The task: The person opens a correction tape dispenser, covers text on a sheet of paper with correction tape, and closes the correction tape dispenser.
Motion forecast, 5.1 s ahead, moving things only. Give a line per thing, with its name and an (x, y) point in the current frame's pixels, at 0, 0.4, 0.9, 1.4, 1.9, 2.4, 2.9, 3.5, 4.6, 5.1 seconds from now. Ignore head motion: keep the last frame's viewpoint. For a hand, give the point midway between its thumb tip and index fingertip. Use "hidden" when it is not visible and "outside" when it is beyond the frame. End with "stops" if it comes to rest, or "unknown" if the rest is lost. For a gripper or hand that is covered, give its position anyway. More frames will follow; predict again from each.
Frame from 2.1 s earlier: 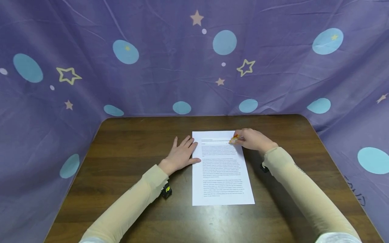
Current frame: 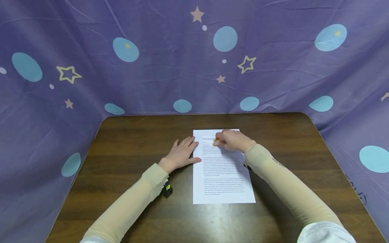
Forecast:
orange correction tape dispenser: (217, 141) (222, 141) (227, 141) (234, 141) (239, 141) (240, 142) (230, 143) (224, 143) (209, 144) (209, 145)
right hand: (215, 144) (218, 144) (225, 143) (231, 143) (237, 142) (238, 143) (227, 145) (220, 146) (207, 147) (206, 147)

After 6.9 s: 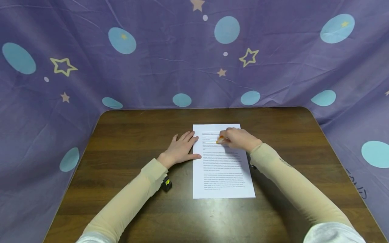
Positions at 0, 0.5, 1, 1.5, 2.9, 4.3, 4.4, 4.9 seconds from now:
orange correction tape dispenser: (221, 139) (226, 139) (233, 139) (238, 139) (242, 140) (217, 141) (216, 142) (214, 143)
right hand: (218, 142) (225, 141) (232, 141) (237, 139) (239, 141) (214, 145) (213, 145) (210, 145)

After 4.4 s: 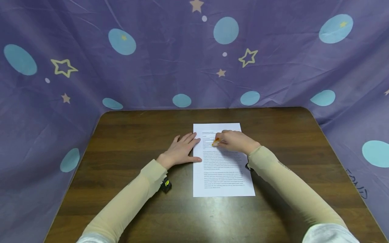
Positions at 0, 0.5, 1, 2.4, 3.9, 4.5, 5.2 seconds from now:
orange correction tape dispenser: (216, 142) (214, 143) (213, 143) (219, 142) (236, 142) (242, 142) (242, 143)
right hand: (212, 145) (210, 145) (210, 145) (217, 145) (234, 144) (240, 142) (239, 144)

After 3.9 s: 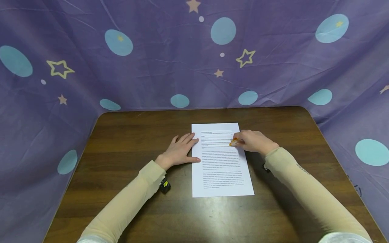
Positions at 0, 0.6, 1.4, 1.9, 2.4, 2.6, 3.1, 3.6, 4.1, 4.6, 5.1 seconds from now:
orange correction tape dispenser: (234, 142) (240, 142) (241, 143) (238, 143) (230, 143) (226, 143) (220, 143) (219, 144) (219, 144) (222, 143) (225, 144)
right hand: (232, 144) (238, 142) (238, 144) (235, 145) (227, 145) (222, 146) (217, 146) (216, 147) (217, 146) (220, 146) (223, 146)

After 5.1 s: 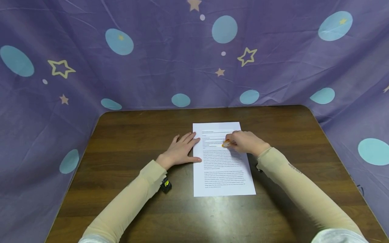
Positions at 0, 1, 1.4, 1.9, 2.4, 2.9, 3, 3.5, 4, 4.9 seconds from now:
orange correction tape dispenser: (226, 143) (238, 143) (240, 142) (241, 144) (242, 143) (239, 143) (238, 143) (234, 143) (233, 142) (225, 132)
printed sheet of paper: (221, 157) (221, 157) (221, 157) (221, 157) (221, 157) (221, 157) (221, 157) (221, 154) (219, 145) (218, 141)
right hand: (225, 145) (237, 144) (239, 143) (240, 144) (240, 145) (237, 146) (235, 146) (231, 146) (230, 145) (223, 134)

